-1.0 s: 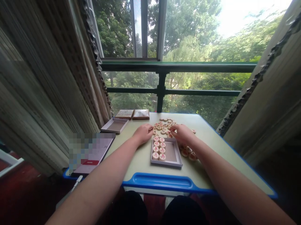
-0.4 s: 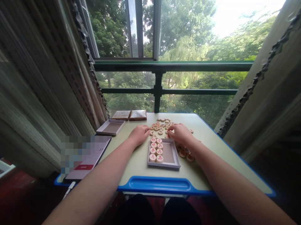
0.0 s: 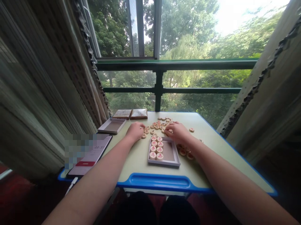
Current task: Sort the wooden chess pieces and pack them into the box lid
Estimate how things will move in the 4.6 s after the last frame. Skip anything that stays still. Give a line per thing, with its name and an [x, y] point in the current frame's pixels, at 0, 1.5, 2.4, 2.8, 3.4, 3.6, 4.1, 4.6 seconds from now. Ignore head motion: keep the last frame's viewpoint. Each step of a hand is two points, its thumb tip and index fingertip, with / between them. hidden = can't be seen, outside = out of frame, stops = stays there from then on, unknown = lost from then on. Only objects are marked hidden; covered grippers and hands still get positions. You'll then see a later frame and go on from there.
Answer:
left hand: [141, 128]/[145, 127] [141, 128]/[143, 125] [152, 132]/[149, 132] [150, 130]/[149, 129] [151, 125]/[150, 125] [149, 123]/[148, 125] [146, 122]/[145, 124] [146, 122]/[145, 124]
right hand: [166, 130]/[165, 132] [169, 129]/[169, 127] [171, 128]/[169, 128] [172, 127]/[171, 127] [176, 122]/[171, 120] [174, 120]/[172, 118] [177, 124]/[174, 121] [166, 121]/[166, 120]

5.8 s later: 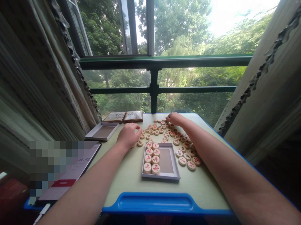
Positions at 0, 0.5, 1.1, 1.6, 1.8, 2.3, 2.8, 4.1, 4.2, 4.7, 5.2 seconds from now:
right hand: [166, 117]/[169, 121] [164, 120]/[163, 120] [166, 120]/[163, 121] [159, 122]/[159, 122] [158, 122]/[157, 118] [159, 124]/[157, 122] [156, 121]/[153, 120] [162, 120]/[158, 120] [163, 121]/[158, 121] [161, 116]/[158, 117] [157, 107]/[154, 107]

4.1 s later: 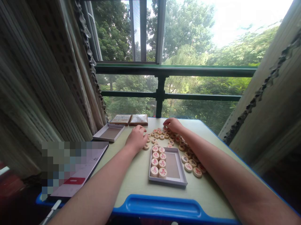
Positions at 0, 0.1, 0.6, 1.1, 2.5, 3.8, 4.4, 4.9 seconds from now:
left hand: [147, 134]/[147, 132] [147, 134]/[147, 133] [146, 134]/[145, 131] [149, 133]/[146, 134] [139, 159]/[138, 149] [151, 138]/[158, 137] [152, 139]/[161, 141] [155, 143]/[161, 148]
right hand: [168, 126]/[164, 125] [168, 126]/[163, 125] [167, 121]/[164, 122] [166, 112]/[163, 113] [193, 162]/[188, 156] [179, 142]/[174, 141] stops

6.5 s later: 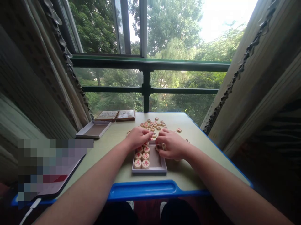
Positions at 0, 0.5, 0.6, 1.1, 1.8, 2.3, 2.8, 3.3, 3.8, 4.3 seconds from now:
round wooden chess piece with dark character: hidden hidden hidden hidden hidden hidden [161, 133] [155, 150] [157, 153] [158, 152]
left hand: [153, 131]/[150, 139] [153, 132]/[149, 139] [153, 132]/[150, 138] [154, 130]/[152, 138] [147, 123]/[146, 133] [152, 128]/[152, 135] [150, 129]/[149, 135] stops
right hand: [160, 149]/[157, 146] [159, 148]/[156, 145] [158, 147]/[157, 144] [159, 145]/[158, 143] [159, 141]/[160, 141] [156, 132]/[154, 131] [160, 134]/[158, 132] [160, 153]/[153, 150] [158, 157]/[155, 156] [159, 154]/[157, 152]

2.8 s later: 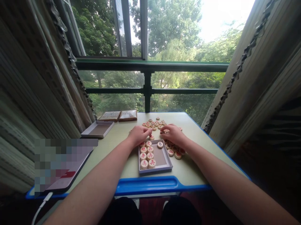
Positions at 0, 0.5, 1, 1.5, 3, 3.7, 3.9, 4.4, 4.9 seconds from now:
round wooden chess piece with dark character: [162, 133] [158, 149] [159, 152] [160, 150] stops
left hand: [152, 129]/[151, 135] [152, 130]/[151, 134] [151, 131]/[151, 132] [152, 130]/[151, 134] [145, 118]/[150, 126] [130, 116]/[139, 121] [126, 114]/[136, 120] [133, 131]/[131, 131] [133, 132]/[129, 132]
right hand: [162, 134]/[160, 132] [162, 151]/[155, 148] [160, 155]/[157, 154] [161, 152]/[159, 150] [173, 128]/[171, 126] [170, 129]/[169, 127] [170, 129]/[169, 128] [166, 131]/[163, 130] [166, 131]/[164, 131]

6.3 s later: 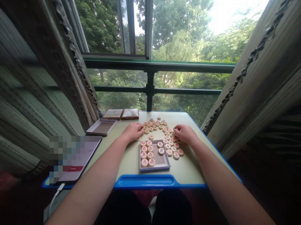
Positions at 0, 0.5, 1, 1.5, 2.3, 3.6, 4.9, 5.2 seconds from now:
round wooden chess piece: hidden hidden hidden [142, 125] [159, 123] hidden hidden hidden
left hand: [145, 131]/[144, 128] [141, 124]/[143, 123] [142, 125]/[141, 124] [143, 125]/[143, 125] [160, 124]/[158, 123] [149, 129]/[147, 130] [147, 122]/[145, 121] [146, 119]/[144, 118]
right hand: [175, 129]/[174, 131] [174, 130]/[172, 132] [168, 129]/[168, 130] [166, 130]/[166, 133] [162, 131]/[162, 122] [168, 130]/[168, 130] [169, 155]/[160, 138] [175, 169]/[162, 136]

